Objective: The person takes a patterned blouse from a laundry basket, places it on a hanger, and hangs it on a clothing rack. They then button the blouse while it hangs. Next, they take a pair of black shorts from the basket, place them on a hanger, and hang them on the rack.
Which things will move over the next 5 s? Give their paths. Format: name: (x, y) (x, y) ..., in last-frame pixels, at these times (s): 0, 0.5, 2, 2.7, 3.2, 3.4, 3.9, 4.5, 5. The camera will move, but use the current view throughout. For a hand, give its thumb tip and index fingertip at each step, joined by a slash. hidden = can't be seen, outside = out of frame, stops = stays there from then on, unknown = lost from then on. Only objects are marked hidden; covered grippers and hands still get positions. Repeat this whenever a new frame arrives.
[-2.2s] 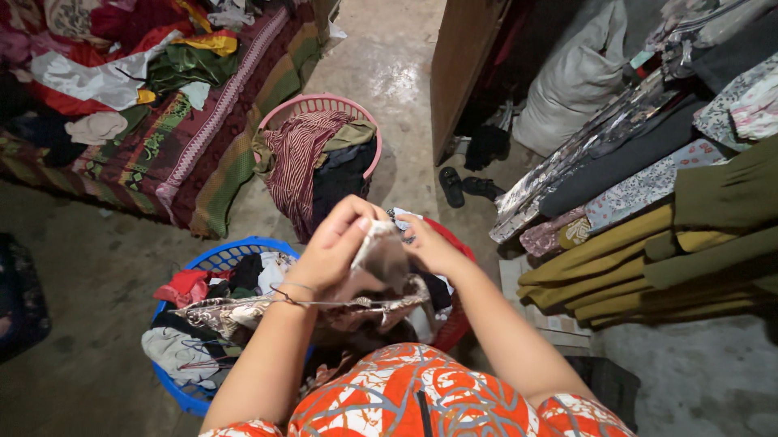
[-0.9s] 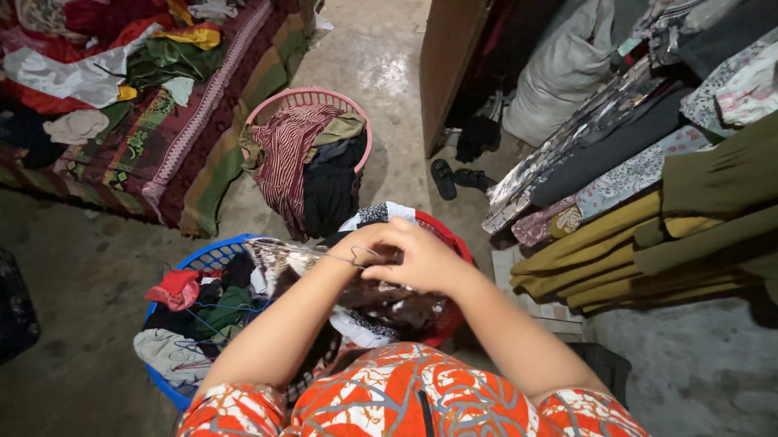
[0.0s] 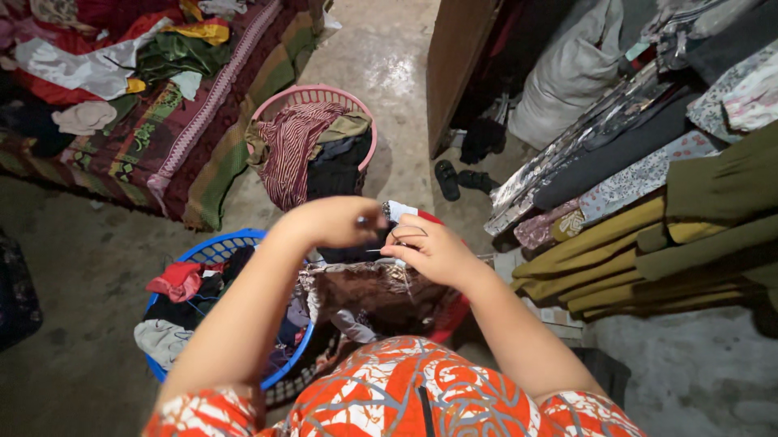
brown patterned blouse: (374, 295) (367, 279) (365, 243) (350, 251) (326, 241) (364, 270) (384, 275) (391, 274) (353, 257)
thin wire hanger: (387, 252) (397, 242) (417, 219) (409, 218) (403, 217) (396, 222) (420, 220) stops
left hand: (374, 240)/(377, 230) (370, 188)/(378, 187) (352, 166)/(374, 136) (375, 186)/(374, 153) (231, 182)/(220, 170) (321, 230)/(324, 192) (387, 212)/(383, 211) (385, 188)/(382, 193) (310, 141)/(302, 141)
right hand: (390, 254)/(393, 250) (419, 237)/(418, 241) (380, 244)/(410, 214) (377, 243)/(384, 223) (411, 197)/(414, 192) (396, 206)/(399, 201) (415, 211)/(416, 204) (424, 223)/(430, 215) (442, 231)/(436, 226)

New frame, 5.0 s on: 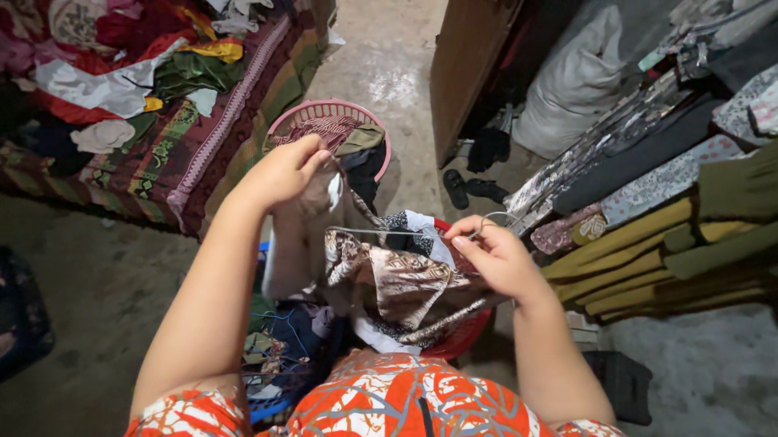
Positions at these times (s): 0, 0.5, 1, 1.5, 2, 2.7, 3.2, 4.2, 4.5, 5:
brown patterned blouse: (371, 269) (394, 277) (381, 279) (371, 282) (369, 266) (386, 299) (384, 283) (408, 242) (402, 230) (397, 222)
thin wire hanger: (438, 235) (430, 214) (418, 225) (415, 229) (428, 233) (429, 269) (421, 248) (424, 188) (424, 162) (396, 138)
left hand: (329, 157)/(320, 158) (385, 215)/(384, 195) (321, 185)/(315, 178) (310, 199)/(306, 197) (357, 225)/(362, 203) (357, 243)/(347, 235) (357, 240)/(348, 232) (335, 215)/(323, 209) (329, 198)/(315, 203) (351, 197)/(341, 202)
right hand: (457, 242)/(452, 238) (443, 222)/(436, 216) (433, 229)/(427, 226) (427, 232)/(420, 227) (423, 235)/(417, 228) (423, 254)/(404, 232) (439, 220)/(432, 206) (521, 189)/(515, 174) (505, 202)/(500, 188) (438, 214)/(446, 203)

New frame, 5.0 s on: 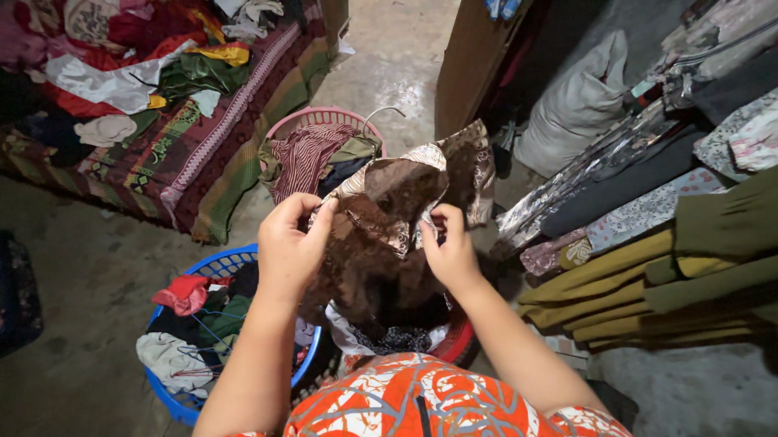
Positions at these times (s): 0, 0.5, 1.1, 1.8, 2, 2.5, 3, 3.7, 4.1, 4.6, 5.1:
brown patterned blouse: (379, 231) (386, 225) (408, 235) (397, 254) (395, 255) (391, 231) (382, 211) (373, 210) (371, 217) stops
thin wire hanger: (383, 146) (398, 158) (440, 173) (443, 190) (428, 189) (402, 165) (382, 164) (370, 163) (369, 164) (367, 167) (375, 166)
left hand: (331, 204)/(322, 208) (346, 207)/(337, 207) (405, 253)/(399, 253) (387, 238)/(381, 242) (386, 233)/(382, 240) (388, 235)/(387, 239) (393, 240)/(390, 239) (385, 239)/(385, 236) stops
right hand: (423, 224)/(432, 214) (407, 243)/(412, 243) (404, 270)/(404, 253) (426, 245)/(422, 240) (415, 242)/(412, 237) (402, 248)/(400, 243) (408, 242)/(411, 236) (403, 243)/(400, 233) (396, 248)/(395, 237) (389, 252)/(390, 235) (394, 246)/(393, 231)

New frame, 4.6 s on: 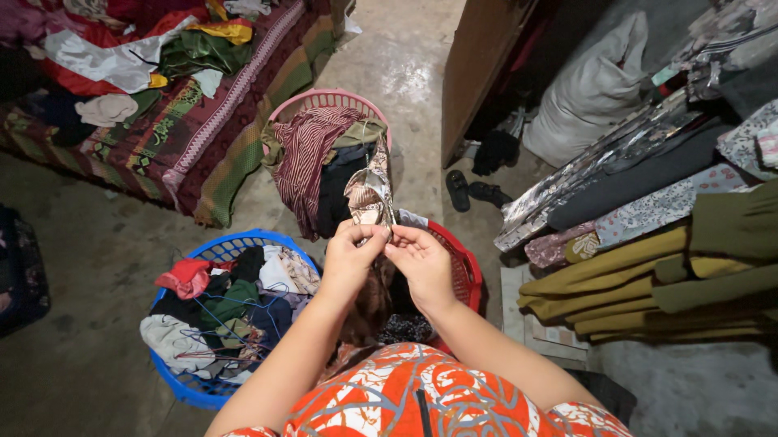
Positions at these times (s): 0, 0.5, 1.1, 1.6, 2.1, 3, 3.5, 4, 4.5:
brown patterned blouse: (371, 212) (375, 214) (407, 209) (476, 231) (590, 283) (732, 335) (598, 277) (576, 279) (556, 261)
thin wire hanger: (368, 160) (377, 159) (427, 164) (507, 183) (683, 247) outside (677, 193) (581, 177) (589, 174)
left hand: (383, 234)/(384, 234) (385, 236)/(384, 235) (403, 241)/(401, 237) (447, 234)/(444, 226) (554, 248)/(578, 236) outside (676, 196)/(659, 199) (570, 184)/(571, 179) (593, 186)/(589, 177)
right hand: (391, 249)/(392, 230) (395, 242)/(395, 227) (417, 241)/(414, 234) (493, 246)/(499, 242) (667, 265)/(679, 264) outside (663, 298)/(674, 290) (682, 267)/(691, 255) (614, 246)/(617, 239)

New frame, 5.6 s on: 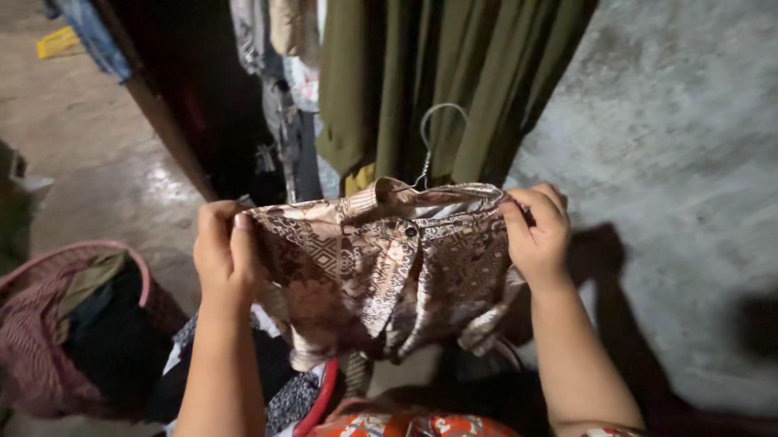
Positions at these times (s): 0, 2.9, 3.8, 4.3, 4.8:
brown patterned blouse: (383, 267) outside outside stops
left hand: (243, 214)/(241, 207) outside outside outside outside

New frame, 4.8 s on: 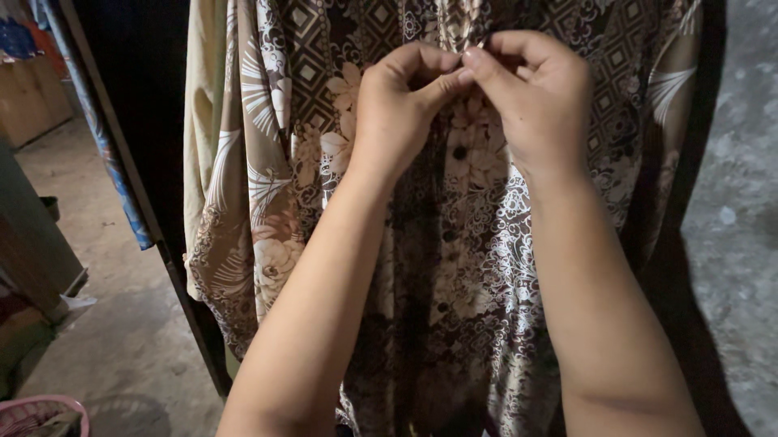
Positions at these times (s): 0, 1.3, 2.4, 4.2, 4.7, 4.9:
brown patterned blouse: (456, 218) (464, 214) (465, 215) (467, 242) (462, 260) (459, 259)
left hand: (463, 70)/(455, 67) (468, 38)/(461, 34) (476, 48)/(465, 43) (498, 43)/(484, 21) (462, 142)/(459, 117) (447, 162)/(444, 141)
right hand: (481, 55)/(482, 43) (490, 37)/(488, 37) (495, 44)/(495, 27) (539, 57)/(544, 57) (499, 136)/(488, 126) (481, 175)/(480, 153)

